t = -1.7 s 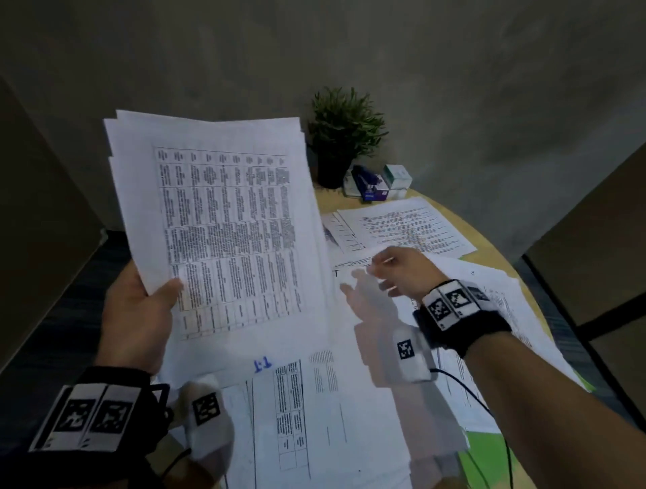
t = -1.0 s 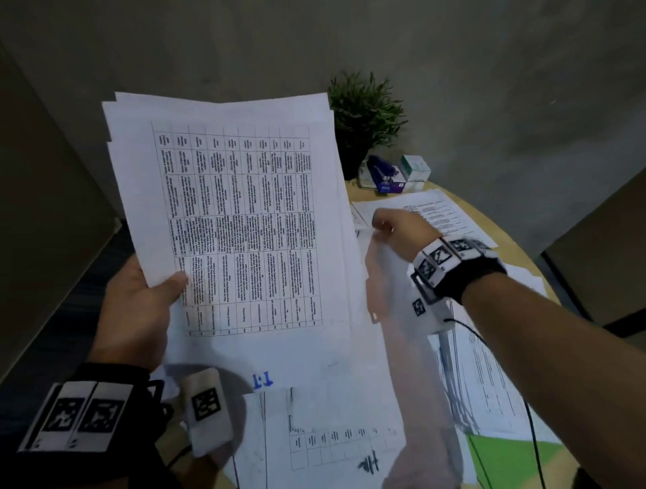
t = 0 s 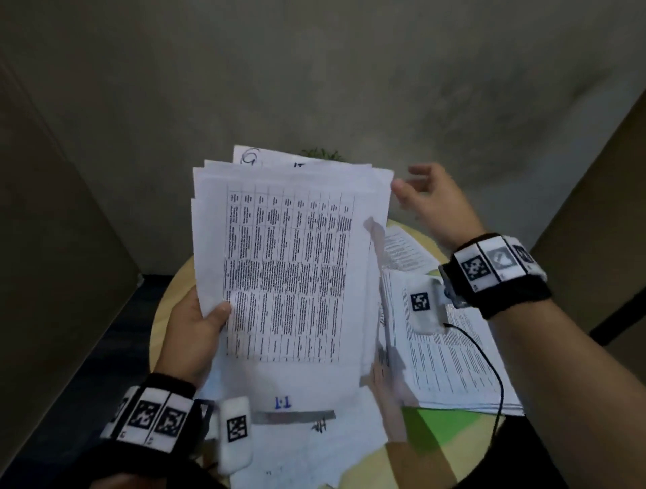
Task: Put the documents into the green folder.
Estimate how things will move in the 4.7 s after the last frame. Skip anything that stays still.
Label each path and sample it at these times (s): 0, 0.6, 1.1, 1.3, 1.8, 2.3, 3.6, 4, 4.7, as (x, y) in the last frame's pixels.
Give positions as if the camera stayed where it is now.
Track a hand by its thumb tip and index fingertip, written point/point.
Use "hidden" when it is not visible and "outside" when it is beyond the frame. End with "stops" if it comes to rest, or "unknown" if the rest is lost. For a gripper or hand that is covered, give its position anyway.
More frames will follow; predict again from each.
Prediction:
paper stack marked with blue IT: (288, 282) (320, 300) (313, 294) (316, 312) (357, 294) (445, 330) stops
paper stack marked HR and Task List: (308, 434) (308, 434) (308, 434) (308, 434) (308, 434) (308, 434) (305, 353) (295, 282) (221, 272)
left hand: (228, 303)/(237, 278) (262, 328)/(240, 301) (245, 310)/(238, 293) (257, 336)/(248, 321) (307, 325)/(303, 305) (409, 335)/(395, 317) (266, 348)/(261, 334) (251, 314)/(252, 291) (181, 292)/(180, 279)
right hand: (388, 180)/(404, 171) (370, 309)/(377, 286) (369, 299)/(372, 279) (365, 331)/(372, 309) (424, 331)/(417, 319) (499, 343)/(508, 339) (361, 344)/(361, 346) (345, 289)/(349, 309) (301, 329)/(299, 298)

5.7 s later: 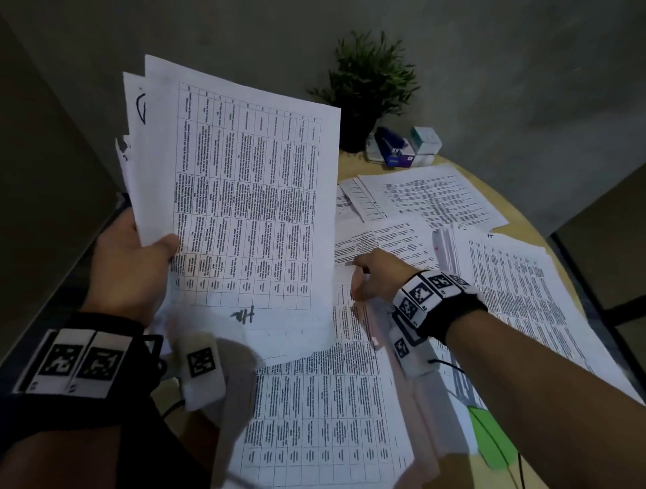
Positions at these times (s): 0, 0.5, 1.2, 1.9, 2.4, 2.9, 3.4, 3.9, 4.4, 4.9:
paper stack marked HR and Task List: (242, 207) (287, 216) (234, 197) (233, 196) (234, 197) (235, 191) (346, 227) (440, 251) (416, 317) (406, 308)
left hand: (175, 233)/(173, 202) (208, 244)/(218, 212) (169, 230)/(174, 198) (170, 229)/(171, 198) (169, 226)/(172, 196) (169, 223)/(168, 190) (249, 261)/(256, 224) (302, 291)/(281, 248) (309, 313)/(280, 280) (298, 309)/(280, 276)
right hand: (358, 296)/(347, 277) (424, 123)/(414, 107) (365, 218)/(367, 215) (362, 262)/(354, 227) (363, 257)/(358, 224) (386, 130)/(384, 132) (448, 200)/(444, 187) (513, 250)/(520, 209) (474, 293)/(477, 260) (474, 299)/(481, 263)

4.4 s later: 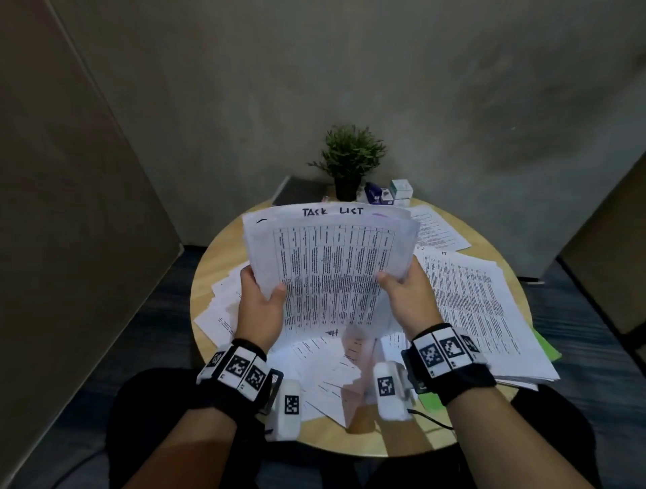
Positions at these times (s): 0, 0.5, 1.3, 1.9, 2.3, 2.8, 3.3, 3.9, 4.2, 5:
paper stack marked HR and Task List: (331, 274) (329, 272) (355, 247) (467, 309) (454, 294) stops
stack of printed table sheets: (436, 228) (436, 228) (436, 228) (436, 228) (436, 228) (436, 228) (436, 228) (358, 206) (312, 234) (301, 284)
left hand: (282, 278)/(267, 261) (279, 280)/(268, 261) (301, 278)/(301, 267) (417, 313)/(413, 305) (364, 272)/(358, 260) (295, 274)/(295, 266) (306, 256)/(307, 248) (330, 259)/(310, 214) (274, 232)/(272, 219) (258, 252)/(254, 244)
right hand: (377, 269)/(382, 253) (377, 273)/(383, 254) (417, 283)/(412, 274) (528, 317)/(531, 318) (453, 280)/(461, 277) (374, 283)/(391, 278) (362, 261)/(374, 258) (330, 207)/(328, 214) (308, 186)/(305, 201) (378, 269)/(376, 268)

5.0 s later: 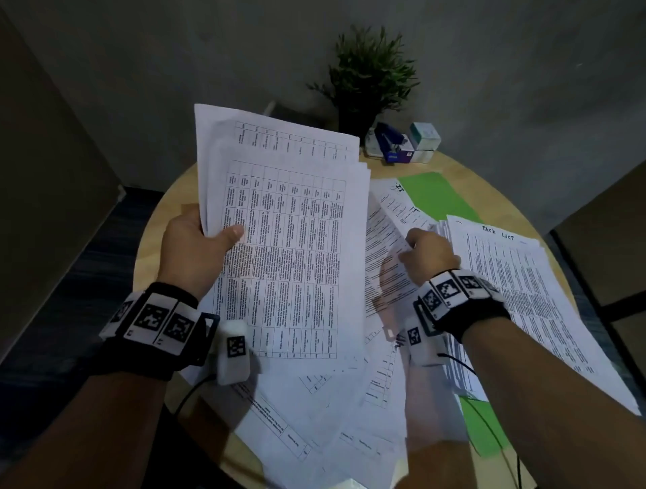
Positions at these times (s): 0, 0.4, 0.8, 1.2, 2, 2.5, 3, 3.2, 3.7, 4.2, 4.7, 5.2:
stack of printed table sheets: (283, 247) (313, 255) (323, 259) (266, 240) (269, 256) (224, 224) (232, 177) (268, 233) (219, 217) (240, 216) (242, 209) (323, 233)
left hand: (241, 226)/(234, 212) (271, 228)/(264, 212) (273, 231)/(278, 216) (220, 227)/(206, 190) (226, 233)/(227, 201) (187, 227)/(136, 148) (219, 207)/(233, 189) (240, 208)/(241, 208) (194, 202)/(183, 184) (205, 203)/(196, 182) (205, 203)/(161, 135) (223, 206)/(234, 181)
right hand: (409, 253)/(407, 251) (449, 152)/(444, 155) (406, 123)/(402, 128) (382, 261)/(406, 248) (424, 233)/(418, 226) (480, 119)/(471, 117) (370, 129)/(361, 133) (333, 163)/(325, 161) (371, 262)/(411, 242) (379, 254)/(419, 247) (446, 212)/(435, 209) (559, 206)/(550, 209)

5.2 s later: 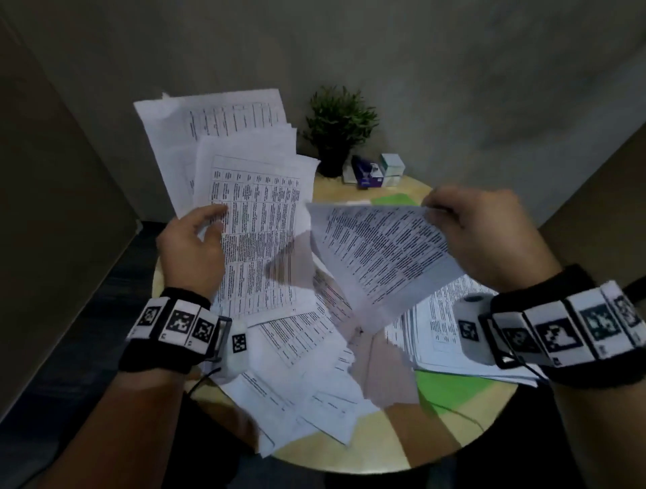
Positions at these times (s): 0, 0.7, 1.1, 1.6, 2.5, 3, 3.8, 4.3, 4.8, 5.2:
stack of printed table sheets: (247, 217) (372, 254) (368, 276) (374, 291) (361, 276) (343, 261) (459, 298) (462, 288) stops
left hand: (217, 222)/(225, 205) (335, 255)/(340, 260) (320, 268)/(333, 251) (316, 284)/(274, 214) (279, 273)/(267, 253) (281, 284)/(263, 261) (418, 311)/(403, 285) (360, 271)/(349, 247) (265, 294)/(258, 279) (259, 287)/(258, 272)
right hand: (426, 208)/(424, 210) (431, 213)/(426, 218) (464, 221)/(495, 192) (433, 299)/(442, 272) (422, 282)/(426, 271) (410, 304)/(407, 293) (505, 315)/(512, 319) (435, 289)/(440, 279) (333, 293)/(351, 270) (348, 278)/(348, 269)

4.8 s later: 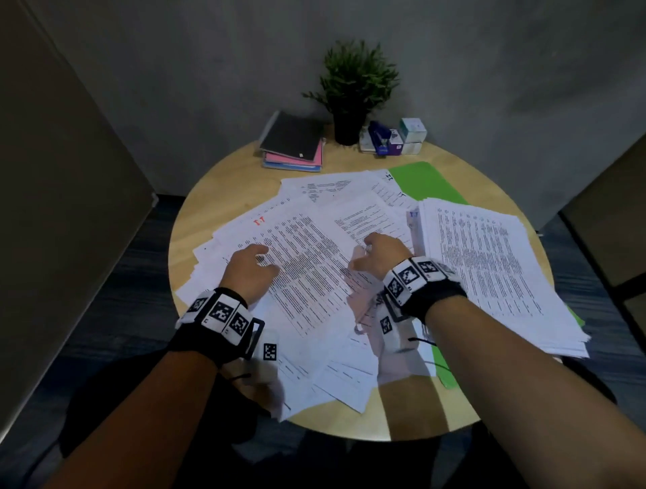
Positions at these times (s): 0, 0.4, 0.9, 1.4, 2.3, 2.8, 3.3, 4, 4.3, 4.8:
papers marked with red IT: (298, 267) (308, 268) (316, 227) (249, 224) (285, 216) (252, 226) (263, 228) (260, 227) (231, 218) (231, 216)
left hand: (279, 265)/(272, 250) (273, 258)/(272, 243) (275, 237)/(250, 209) (202, 225)/(197, 200) (242, 223)/(240, 199) (205, 225)/(203, 199) (216, 220)/(218, 199) (203, 217)/(209, 195) (178, 213)/(184, 193) (180, 211)/(182, 191)
right hand: (349, 264)/(368, 242) (365, 250)/(365, 241) (376, 227)/(373, 228) (333, 267)/(347, 250) (365, 203)/(353, 193) (334, 273)/(345, 258) (374, 213)/(373, 215) (344, 193)/(338, 201) (336, 230)/(330, 219) (322, 254)/(333, 237)

